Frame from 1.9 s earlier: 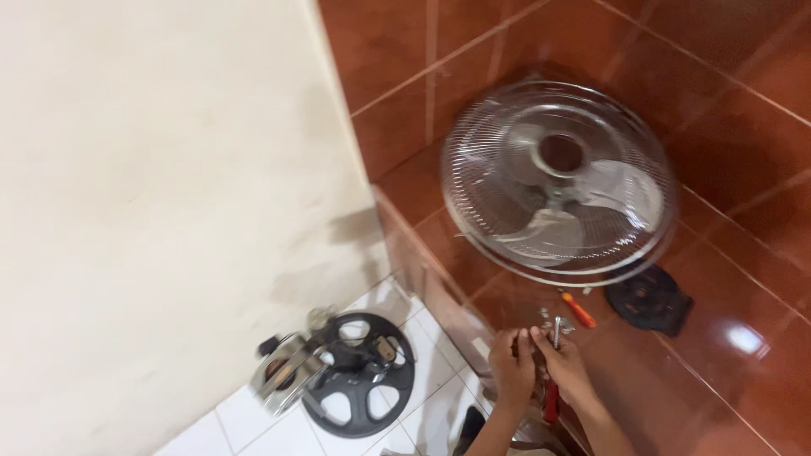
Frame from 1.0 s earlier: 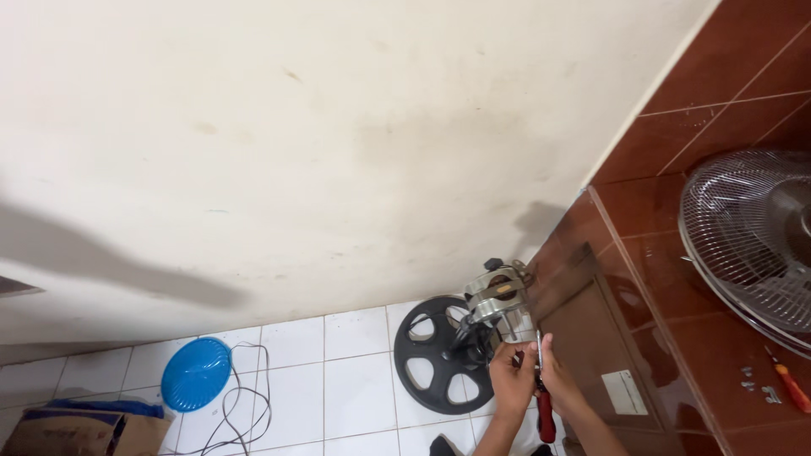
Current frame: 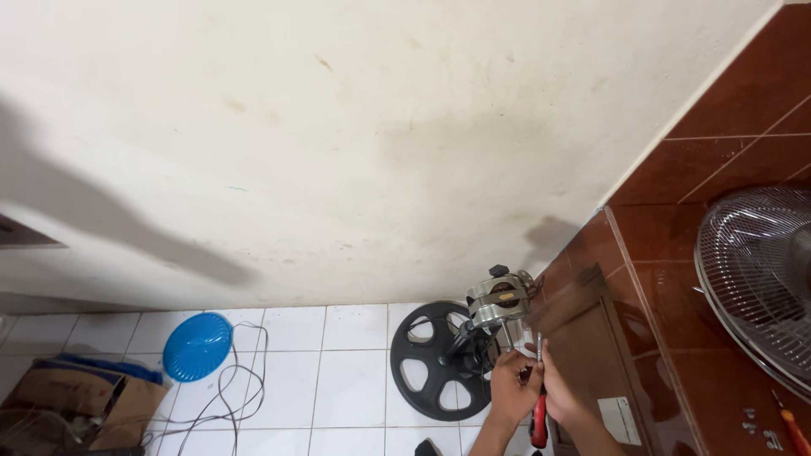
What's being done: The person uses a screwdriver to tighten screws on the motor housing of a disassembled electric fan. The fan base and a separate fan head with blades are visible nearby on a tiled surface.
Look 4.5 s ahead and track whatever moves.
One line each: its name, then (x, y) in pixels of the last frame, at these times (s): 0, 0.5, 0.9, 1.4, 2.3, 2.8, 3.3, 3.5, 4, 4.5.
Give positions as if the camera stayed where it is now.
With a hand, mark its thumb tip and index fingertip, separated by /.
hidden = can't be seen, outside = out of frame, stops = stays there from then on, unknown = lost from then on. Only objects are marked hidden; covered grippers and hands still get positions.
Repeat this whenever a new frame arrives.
red and black screwdriver: (541, 390) (549, 381) (550, 377) (535, 368) (504, 377) (513, 384) (519, 385) (524, 384) (533, 387) (541, 388)
left hand: (540, 366)/(537, 368) (552, 361)/(548, 366) (560, 366)/(554, 368) (537, 350)/(539, 357) (486, 354)/(498, 359) (488, 352)/(502, 360) (500, 359)/(511, 363) (485, 358)/(503, 354) (487, 347)/(491, 339) (497, 331)/(480, 323)
right hand: (547, 345)/(524, 347) (557, 332)/(530, 341) (560, 330)/(533, 340) (557, 330)/(534, 340) (513, 382)/(510, 396) (523, 390)/(519, 403) (534, 389)/(528, 406) (543, 390)/(533, 405) (552, 397)/(546, 407) (558, 398)/(549, 405)

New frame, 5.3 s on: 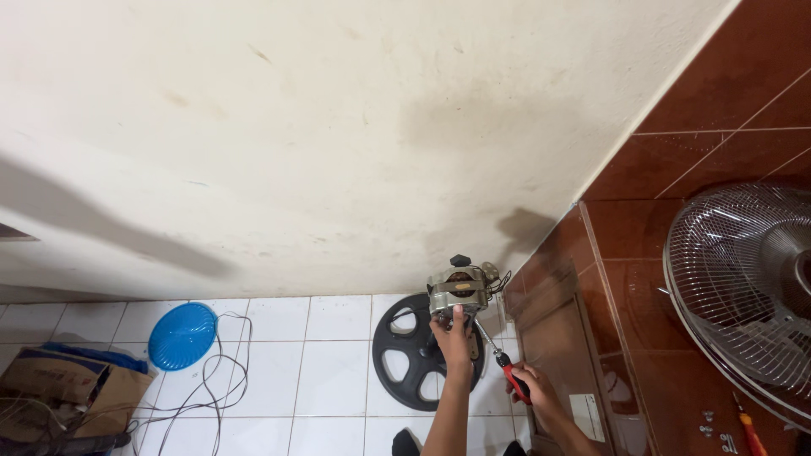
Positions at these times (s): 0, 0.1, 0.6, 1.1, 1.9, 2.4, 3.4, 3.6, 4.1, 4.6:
red and black screwdriver: (502, 360) (502, 356) (492, 355) (476, 365) (467, 376) (454, 373) (458, 374) (457, 376) (460, 368) (459, 377)
left hand: (457, 306)/(442, 307) (456, 306)/(441, 305) (456, 313)/(435, 304) (432, 323)/(437, 312) (448, 341)/(452, 332) (444, 344)/(448, 335) (448, 352)/(454, 344) (446, 350)/(452, 345) (445, 344)/(449, 335) (450, 356)/(449, 342)
right hand: (516, 367)/(507, 375) (515, 365)/(506, 371) (503, 364)/(496, 368) (484, 375)/(478, 376) (473, 384)/(469, 386) (458, 381)/(452, 379) (464, 381)/(453, 379) (465, 385)/(455, 383) (472, 381)/(464, 373) (464, 395)/(467, 368)

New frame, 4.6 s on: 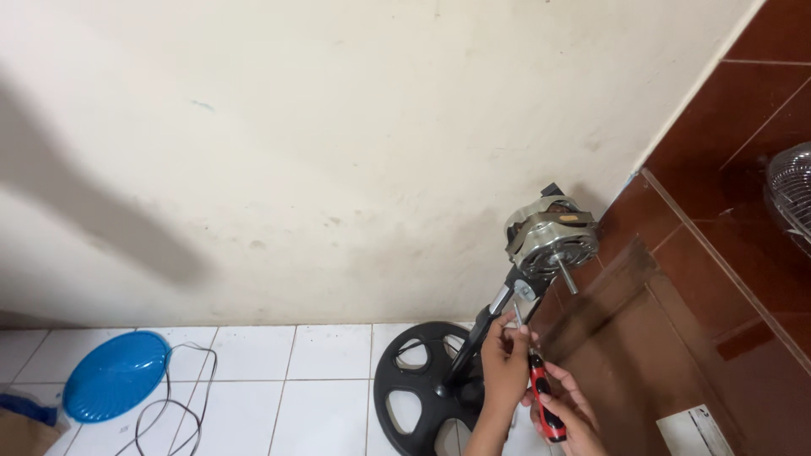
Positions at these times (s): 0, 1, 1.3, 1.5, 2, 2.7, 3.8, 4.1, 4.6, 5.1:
red and black screwdriver: (536, 366) (567, 348) (562, 345) (564, 342) (570, 357) (601, 394) (573, 411) (573, 404) (563, 394) (565, 391)
left hand: (525, 329)/(519, 314) (528, 308)/(508, 286) (541, 307)/(508, 277) (552, 297)/(507, 269) (547, 293)/(526, 269) (556, 334)/(536, 306) (529, 366)/(525, 351) (523, 354)/(523, 338) (519, 349)/(517, 328) (520, 342)/(516, 320)
right hand: (544, 396)/(539, 362) (579, 388)/(580, 351) (579, 383)/(578, 350) (582, 382)/(580, 349) (585, 394)/(583, 357) (627, 437)/(618, 399) (586, 453)/(576, 405) (595, 452)/(586, 403) (585, 445)/(578, 401) (593, 443)/(583, 402)

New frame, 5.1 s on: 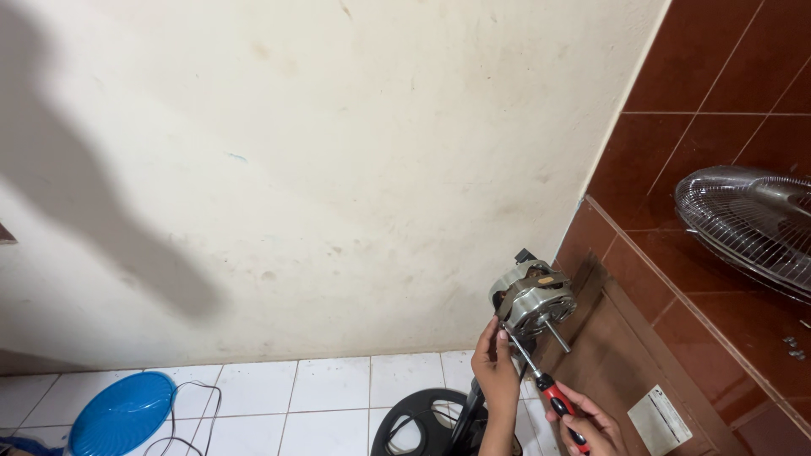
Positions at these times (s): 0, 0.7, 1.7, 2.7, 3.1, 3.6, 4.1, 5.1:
right hand: (569, 421)/(559, 389) (568, 427)/(558, 394) (581, 417)/(556, 391) (568, 420)/(556, 408) (562, 419)/(557, 406) (571, 406)/(539, 410) (563, 402)/(533, 411) (548, 400)/(545, 400)

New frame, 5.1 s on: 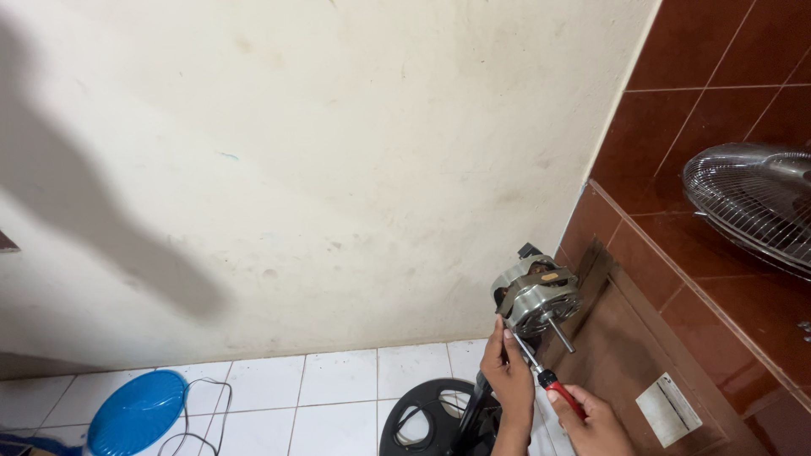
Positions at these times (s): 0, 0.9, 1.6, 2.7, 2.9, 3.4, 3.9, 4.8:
left hand: (510, 333)/(503, 314) (504, 331)/(498, 314) (507, 331)/(499, 311) (497, 317)/(493, 300) (499, 319)/(496, 303) (505, 326)/(497, 312) stops
right hand: (550, 393)/(547, 393) (580, 397)/(555, 388) (575, 403)/(564, 392) (575, 395)/(560, 393) (587, 392)/(557, 398) (569, 414)/(576, 393) (581, 402)/(565, 400) (574, 406)/(566, 403)

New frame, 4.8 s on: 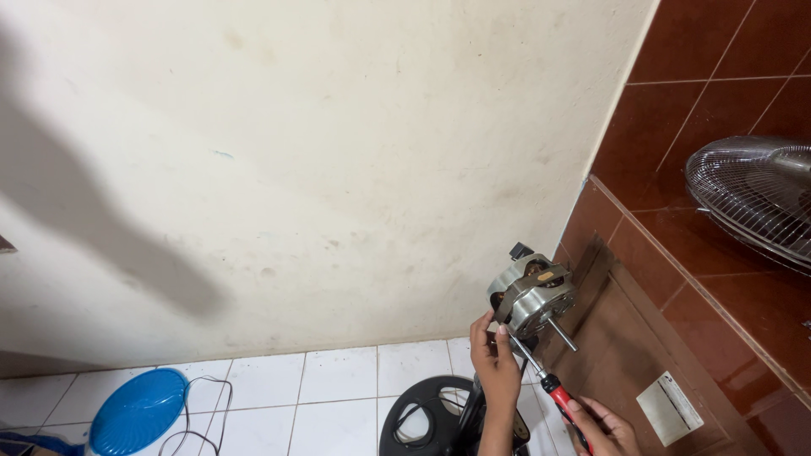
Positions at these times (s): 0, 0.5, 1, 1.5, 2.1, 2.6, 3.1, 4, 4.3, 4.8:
right hand: (573, 408)/(565, 405) (559, 415)/(568, 392) (572, 398)/(558, 396) (560, 402)/(556, 399) (558, 403)/(565, 390) (576, 385)/(560, 393) (549, 400)/(560, 383) (557, 389)/(563, 394) (549, 389)/(562, 386) (542, 391)/(556, 384)

